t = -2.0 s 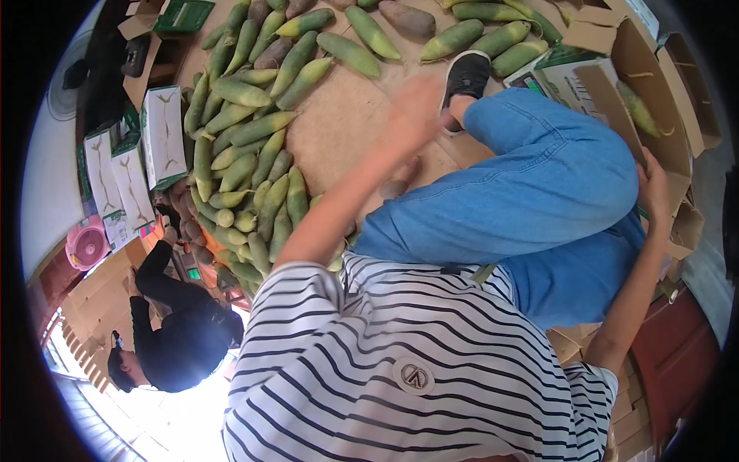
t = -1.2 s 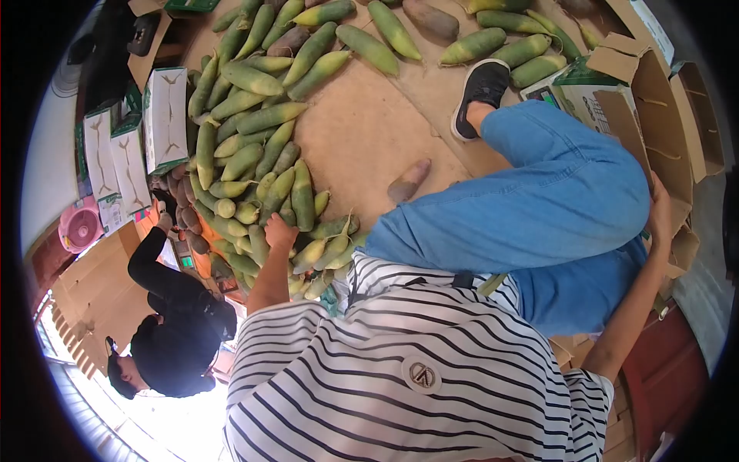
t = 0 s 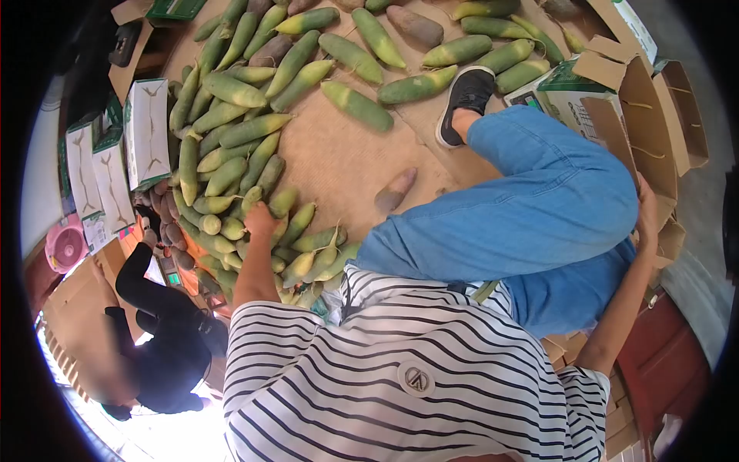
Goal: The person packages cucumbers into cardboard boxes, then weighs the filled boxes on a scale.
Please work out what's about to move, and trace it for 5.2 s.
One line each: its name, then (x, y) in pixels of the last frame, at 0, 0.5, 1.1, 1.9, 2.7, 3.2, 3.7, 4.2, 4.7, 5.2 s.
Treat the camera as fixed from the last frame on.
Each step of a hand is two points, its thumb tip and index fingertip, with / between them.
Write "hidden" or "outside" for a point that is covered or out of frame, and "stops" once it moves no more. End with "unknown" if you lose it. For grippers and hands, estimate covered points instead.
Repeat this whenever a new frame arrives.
green cucumber: (279, 206) (392, 115) (432, 51) stops
green cucumber: hidden hidden (292, 264) (412, 106) (430, 123) stops
green cucumber: hidden hidden hidden (328, 251) (344, 180) (407, 115) stops
tapered purple-brown vegetable: (395, 191) (395, 191) (395, 191) (395, 191) (395, 191) (395, 191) (392, 186) (386, 71) hidden hidden
stubby purple-brown vegetable: hidden hidden hidden hidden hidden hidden hidden hidden (337, 185) (331, 222)
left hand: (280, 224)/(263, 208) (375, 144)/(362, 122) (307, 253)/(292, 245) (346, 239)/(334, 217) (353, 164)/(334, 152) (383, 150)/(366, 139) (392, 205)/(381, 198) (356, 136)/(337, 127) (329, 278)/(319, 264) (339, 216)/(321, 218)

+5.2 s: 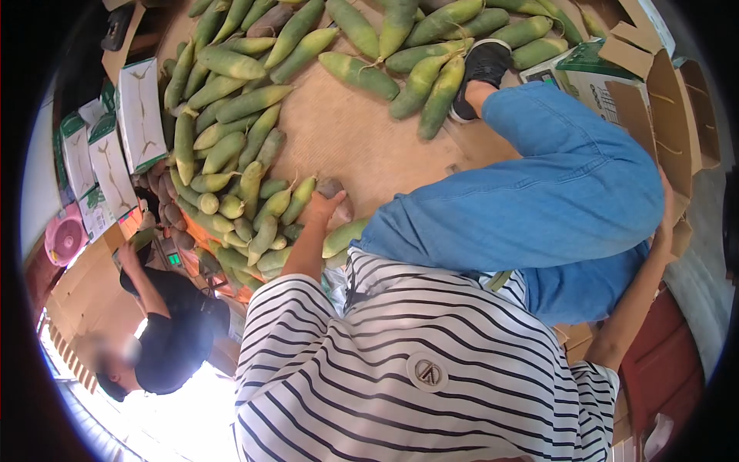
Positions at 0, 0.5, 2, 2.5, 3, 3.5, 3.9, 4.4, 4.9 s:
stubby purple-brown vegetable: (334, 198) (382, 74) (396, 45) stops
green cucumber: hidden hidden (352, 66) (334, 45) (310, 60) stops
large green cucumber: (345, 237) (345, 237) (345, 237) (345, 237) (353, 231) (359, 101) outside (648, 111) (648, 111)
left hand: (343, 191)/(323, 193) (383, 99)/(355, 79) (353, 61)/(331, 46) (336, 136)/(327, 122) (349, 239)/(341, 225) (376, 121)/(356, 102) unknown
right hand: (648, 179)/(651, 160) (649, 176)/(650, 161) (647, 178)/(649, 163) (650, 178)/(653, 163) (657, 175)/(650, 162) (647, 177)/(647, 162) (647, 178)/(652, 166) (649, 180)/(654, 168) (679, 184)/(676, 177)

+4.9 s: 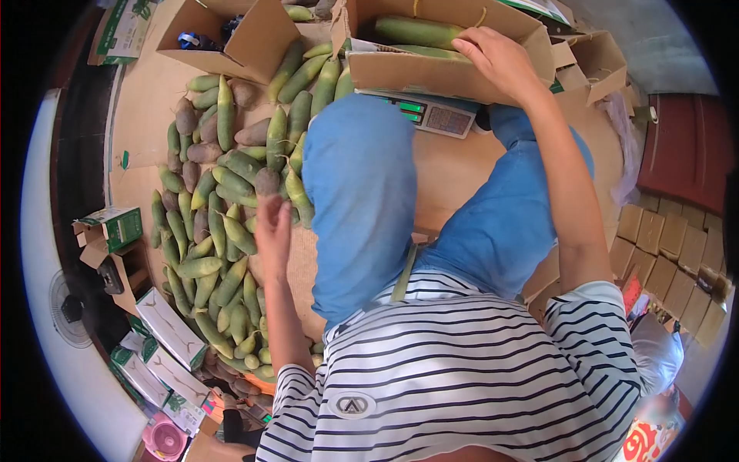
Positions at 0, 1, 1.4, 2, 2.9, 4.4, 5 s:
cardboard box with yellow handles: (445, 46) (445, 46) (442, 46) (438, 47) (473, 51) (444, 47) (442, 42)
cardboard box with yellow handles: hidden hidden hidden hidden hidden (570, 237) (612, 133)
large green cucumber: (418, 31) (418, 31) (418, 31) (418, 31) hidden (442, 35) (440, 33)
left hand: (287, 205)/(280, 197) outside (405, 57)/(396, 33) (422, 56)/(422, 38) (430, 42)/(426, 42) (439, 71)/(436, 46) (434, 78)/(436, 55)
right hand: (458, 45)/(466, 40) (464, 62)/(462, 48) (471, 104)/(463, 77) (373, 239)/(363, 228) (434, 348)/(403, 356) (541, 229)/(554, 228) (606, 130)/(611, 133)

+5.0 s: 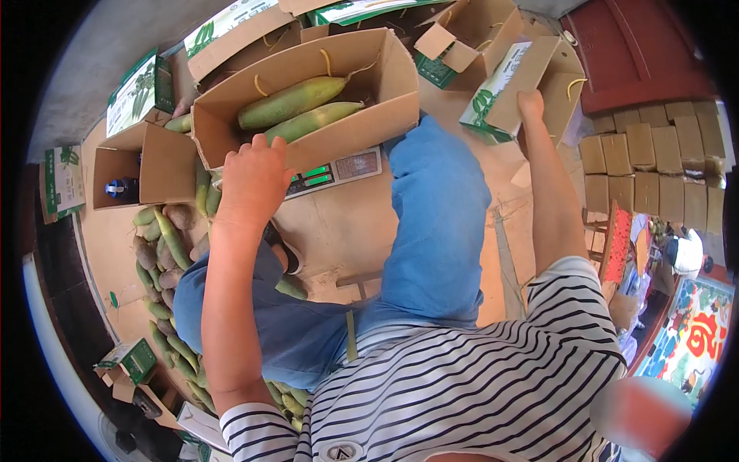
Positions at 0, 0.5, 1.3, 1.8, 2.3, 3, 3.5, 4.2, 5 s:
cardboard box with yellow handles: (303, 106) (298, 114) (278, 123) (304, 110) (519, 198) (534, 253) (535, 236) (522, 255) (522, 255)
cardboard box with yellow handles: (525, 90) (509, 92) (509, 92) (509, 92) (509, 92) (509, 92) (509, 92) (516, 108) (470, 134)
large green cucumber: (293, 102) (298, 97) (304, 93) (297, 104) (472, 159) (516, 249) hidden hidden hidden
left hand: (283, 175)/(273, 153) (280, 171)/(272, 153) (275, 165)/(266, 155) (282, 155)/(274, 146) (473, 203)/(476, 204) (373, 167)/(365, 158) (339, 171)/(333, 157) (307, 181)/(301, 167) (296, 194)/(281, 185)
right hand: (517, 91)/(524, 90) (484, 140)/(487, 126) (374, 58)/(370, 39) (329, 63)/(334, 53) (550, 193)/(554, 189) (539, 227)/(542, 233) (556, 199)/(556, 204) (479, 134)/(483, 132) (496, 158)/(501, 149)

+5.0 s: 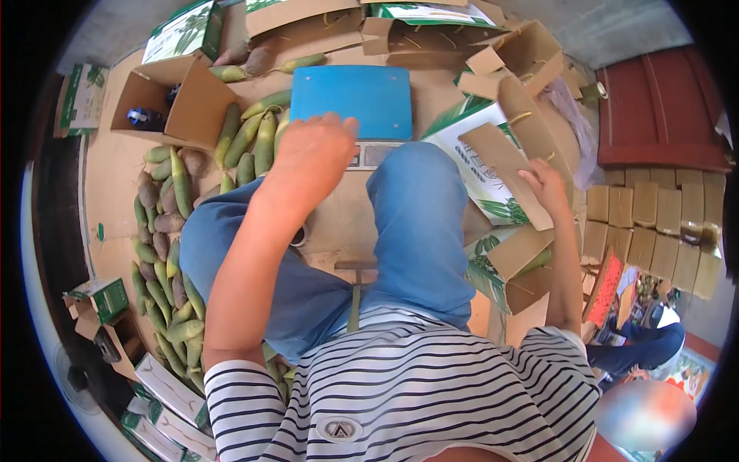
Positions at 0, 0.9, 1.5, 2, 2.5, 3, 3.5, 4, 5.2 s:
cardboard box with yellow handles: (502, 150) (317, 75) (237, 132) (237, 132) (237, 132) (295, 85) (322, 79) (326, 86) (319, 82)
green cucumber: hidden hidden hidden hidden hidden (257, 254) (257, 254) hidden (176, 197)
stubby purple-brown vegetable: hidden (174, 275) (174, 275) (174, 275) (215, 254) (232, 246) (206, 198) (311, 94) (349, 85)
left hand: (351, 152)/(340, 140) (348, 176)/(353, 160) (350, 180)/(356, 170) (372, 176)/(376, 158) (158, 162)/(149, 161) (236, 250)/(224, 235) (208, 206)/(168, 200) (285, 102)/(270, 80) (157, 230)/(149, 221)
right hand: (521, 175)/(527, 169) (356, 103)/(351, 74) (120, 324)/(62, 285) (165, 266)/(115, 222) (307, 73)/(307, 51) (356, 105)/(348, 95) (361, 110)/(358, 105) (360, 113)/(354, 103) (352, 108)/(349, 100)

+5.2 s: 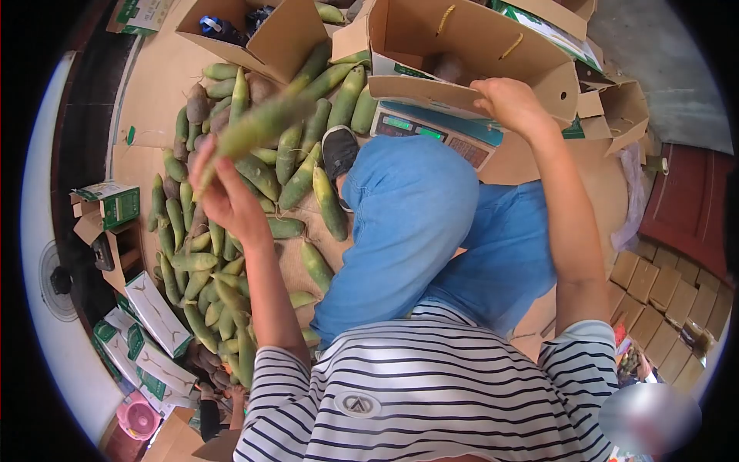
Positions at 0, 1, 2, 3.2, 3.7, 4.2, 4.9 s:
cardboard box with yellow handles: (468, 64) (466, 73) (486, 65) (471, 71) stops
cardboard box with yellow handles: hidden hidden (611, 269) (554, 275) (624, 199) (609, 171) (595, 181)
green cucumber with yellow end: (316, 264) (326, 254) outside (481, 86) (481, 86) (481, 86) hidden
left hand: (220, 158)/(211, 143) (320, 238)/(307, 233) (444, 28)/outside (479, 174)/(482, 141) (471, 168)/(471, 134) (467, 172)/(471, 140) (281, 215)/(268, 200)
right hand: (481, 102)/(479, 92) (482, 103)/(480, 91) (484, 104)/(480, 97) (523, 296)/(534, 289) (622, 203)/(622, 204) (613, 171)/(617, 162) (498, 111)/(494, 88)

